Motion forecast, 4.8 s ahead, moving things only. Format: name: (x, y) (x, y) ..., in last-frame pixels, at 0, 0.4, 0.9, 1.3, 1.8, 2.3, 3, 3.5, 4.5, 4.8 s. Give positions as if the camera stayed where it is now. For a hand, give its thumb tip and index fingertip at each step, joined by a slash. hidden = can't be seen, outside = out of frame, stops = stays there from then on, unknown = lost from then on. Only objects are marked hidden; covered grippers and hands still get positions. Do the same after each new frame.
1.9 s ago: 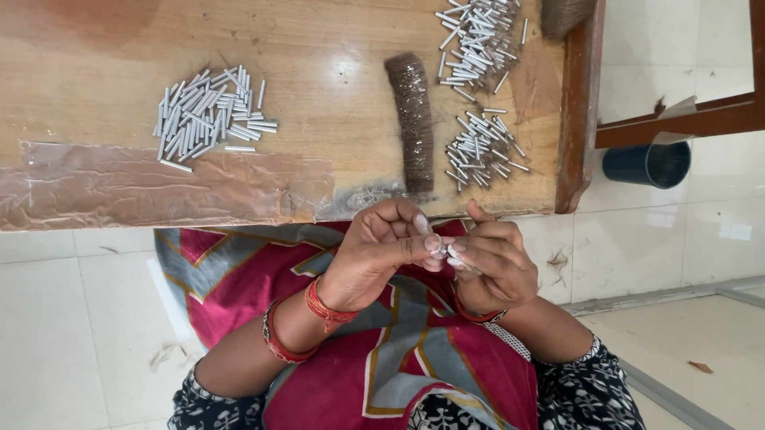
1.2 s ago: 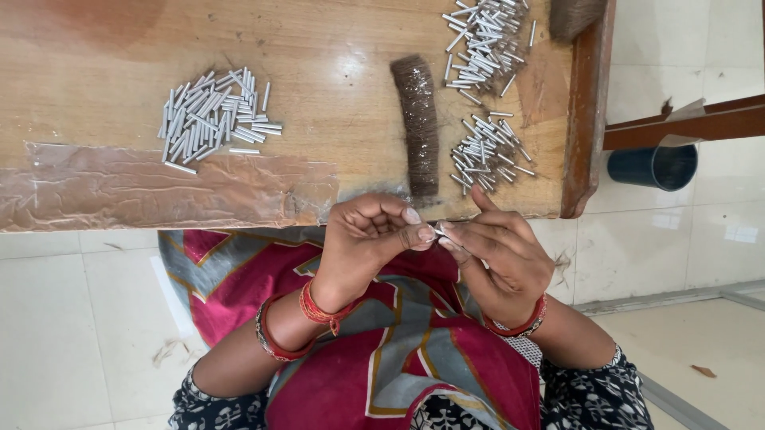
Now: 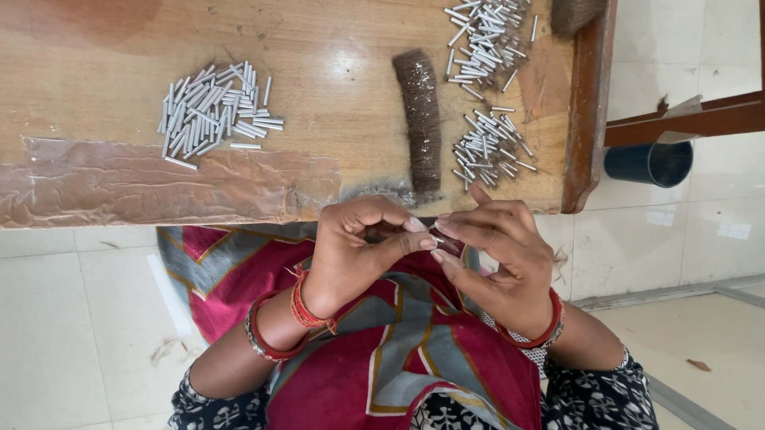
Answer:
left hand: (424, 239)/(414, 230) (414, 234)/(406, 227) (419, 236)/(414, 232) (423, 241)/(415, 234) (420, 179)/(424, 163) (425, 186)/(431, 178) (431, 194)/(434, 171) (421, 187)/(413, 171) (432, 245)/(429, 242) (425, 245)/(426, 245)
right hand: (438, 253)/(443, 226) (453, 247)/(455, 235) (448, 250)/(439, 235) (450, 251)/(441, 237) (502, 192)/(491, 177) (470, 221)/(443, 207) (446, 218)/(444, 212) (447, 218)/(436, 204) (443, 254)/(440, 228) (457, 247)/(442, 233)

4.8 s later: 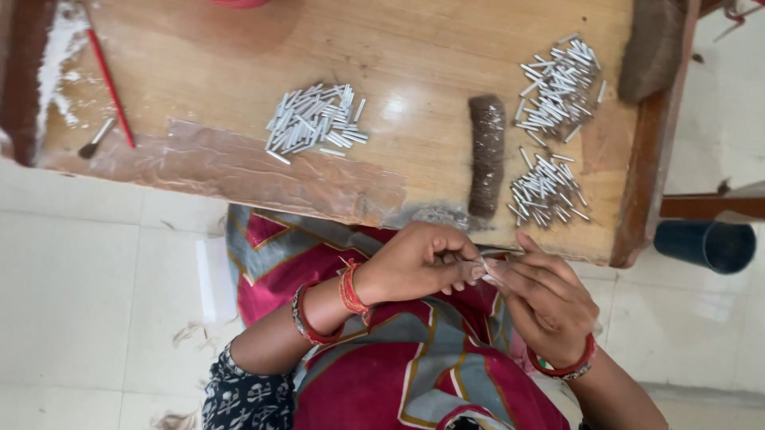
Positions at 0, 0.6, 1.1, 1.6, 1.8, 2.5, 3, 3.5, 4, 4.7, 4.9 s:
small silver metal tube: (332, 152) (416, 216) (487, 272) (486, 270) (485, 258) (487, 261) (487, 272) (537, 218) hidden hidden hidden
small tuft of brown bristles: (494, 253) (498, 251) (499, 275) hidden hidden hidden hidden hidden hidden hidden hidden
left hand: (476, 269)/(476, 270) (375, 175)/(373, 160) (479, 255)/(475, 248) (476, 258)/(475, 250) (470, 249)/(467, 238) (474, 258)/(471, 243) (474, 266)/(468, 256) (484, 225)/(484, 213) (482, 214)/(492, 211) (482, 222)/(487, 202) (485, 213)/(491, 194)
right hand: (504, 278)/(495, 261) (512, 268)/(501, 252) (504, 284)/(508, 270) (496, 273)/(503, 262) (499, 266)/(501, 251) (499, 281)/(503, 255) (505, 287)/(501, 263) (546, 233)/(546, 220) (519, 255)/(493, 233) (496, 242)/(491, 237) (494, 246)/(490, 240)

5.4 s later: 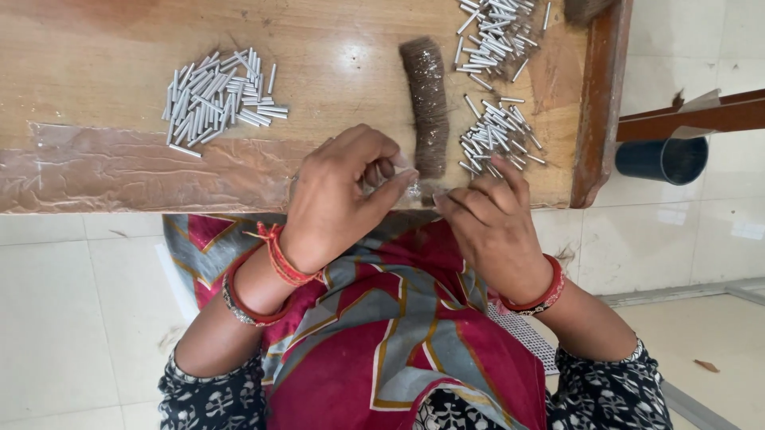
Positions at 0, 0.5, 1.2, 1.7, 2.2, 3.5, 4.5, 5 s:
small silver metal tube: hidden hidden hidden hidden hidden (438, 224) (439, 238) (487, 170)
small tuft of brown bristles: (430, 201) (433, 218) (449, 218) (439, 225) (445, 214) hidden hidden hidden
left hand: (410, 181)/(394, 164) (423, 228)/(417, 212) (432, 236)/(434, 235) (241, 116)/(244, 117) (406, 219)/(413, 200) (421, 221)/(416, 210) (426, 240)/(419, 230) (429, 176)/(432, 158)
right hand: (450, 215)/(438, 198) (445, 229)/(441, 218) (463, 241)/(450, 226) (466, 227)/(458, 212) (465, 234)/(458, 224) (453, 234)/(449, 216) (459, 255)/(448, 232) (499, 195)/(484, 180)

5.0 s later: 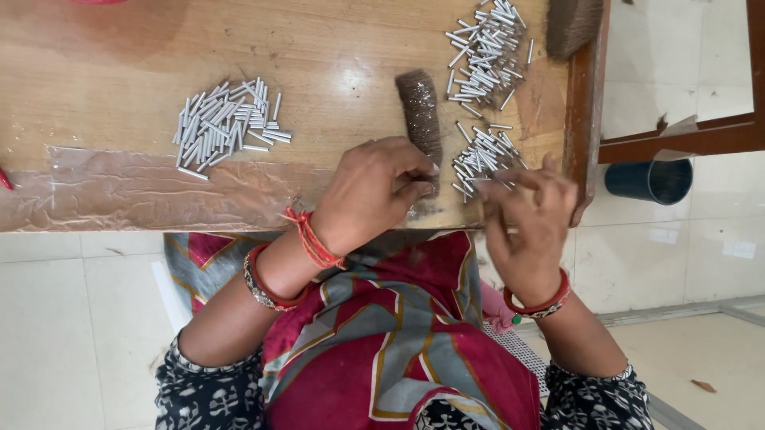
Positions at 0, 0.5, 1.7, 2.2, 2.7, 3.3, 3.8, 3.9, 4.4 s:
small tuft of brown bristles: hidden hidden hidden (422, 227) (438, 223) (438, 230) (446, 244) (446, 254) hidden
left hand: (424, 189)/(427, 172) (421, 184)/(429, 173) (425, 192)/(417, 173) (416, 239)/(409, 223) (420, 249)/(427, 243) (256, 144)/(252, 143) (418, 241)/(421, 224) (423, 240)/(423, 227) (426, 240)/(423, 233)
right hand: (490, 206)/(476, 192) (466, 219)/(437, 208) (443, 224)/(432, 211) (437, 232)/(433, 228) (442, 254)/(435, 230) (465, 234)/(452, 221) (456, 253)/(453, 243) (456, 259)/(454, 247) (448, 257)/(451, 246)

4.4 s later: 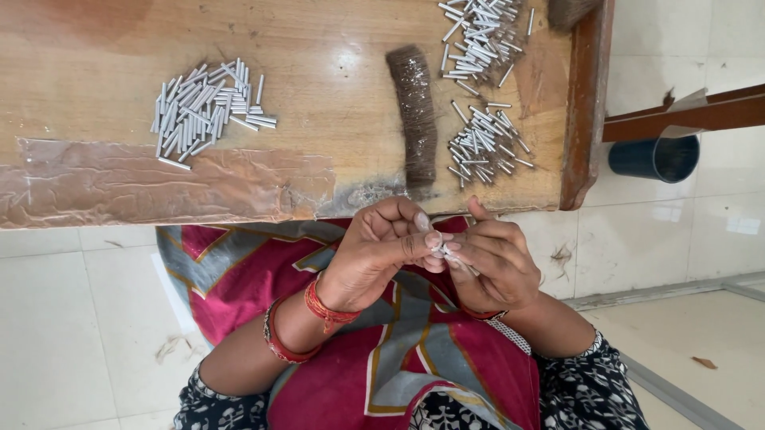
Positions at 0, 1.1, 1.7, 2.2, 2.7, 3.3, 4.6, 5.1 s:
left hand: (426, 236)/(423, 228) (421, 235)/(416, 223) (422, 240)/(416, 231) (420, 178)/(427, 164) (425, 187)/(426, 169) (427, 190)/(426, 160) (422, 236)/(418, 232) (406, 226)/(408, 224)
right hand: (448, 252)/(451, 242) (449, 251)/(444, 229) (453, 250)/(443, 232) (473, 218)/(442, 206) (451, 216)/(439, 204) (446, 215)/(436, 210) (437, 245)/(437, 221) (453, 238)/(443, 225)

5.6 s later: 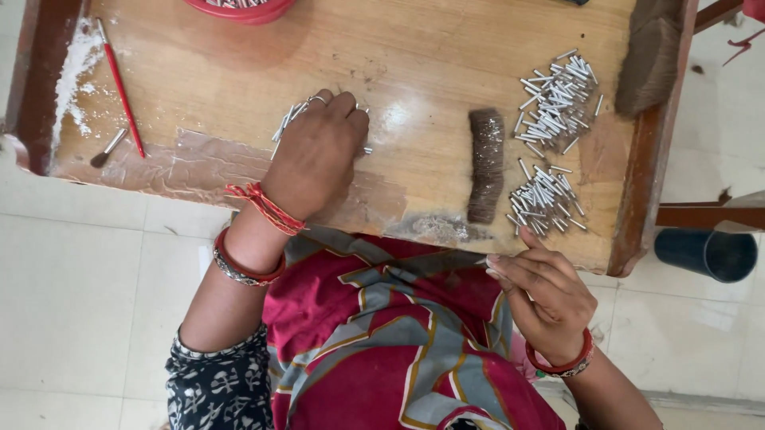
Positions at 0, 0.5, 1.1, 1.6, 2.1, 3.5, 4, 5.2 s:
small tuft of brown bristles: (483, 262) (492, 277) hidden hidden hidden hidden hidden hidden
left hand: (348, 148)/(355, 142) (474, 263)/(478, 249) (472, 266)/(471, 258) (467, 263)/(465, 252) (471, 268)/(466, 255) (478, 222)/(486, 218) (478, 226)/(484, 213) (454, 239)/(447, 227)
right hand: (502, 269)/(497, 256) (500, 284)/(504, 271) (491, 283)/(497, 270) (496, 280)/(493, 259) (494, 285)/(495, 262) (515, 258)/(488, 241) (490, 254)/(489, 246) (483, 261)/(483, 249)

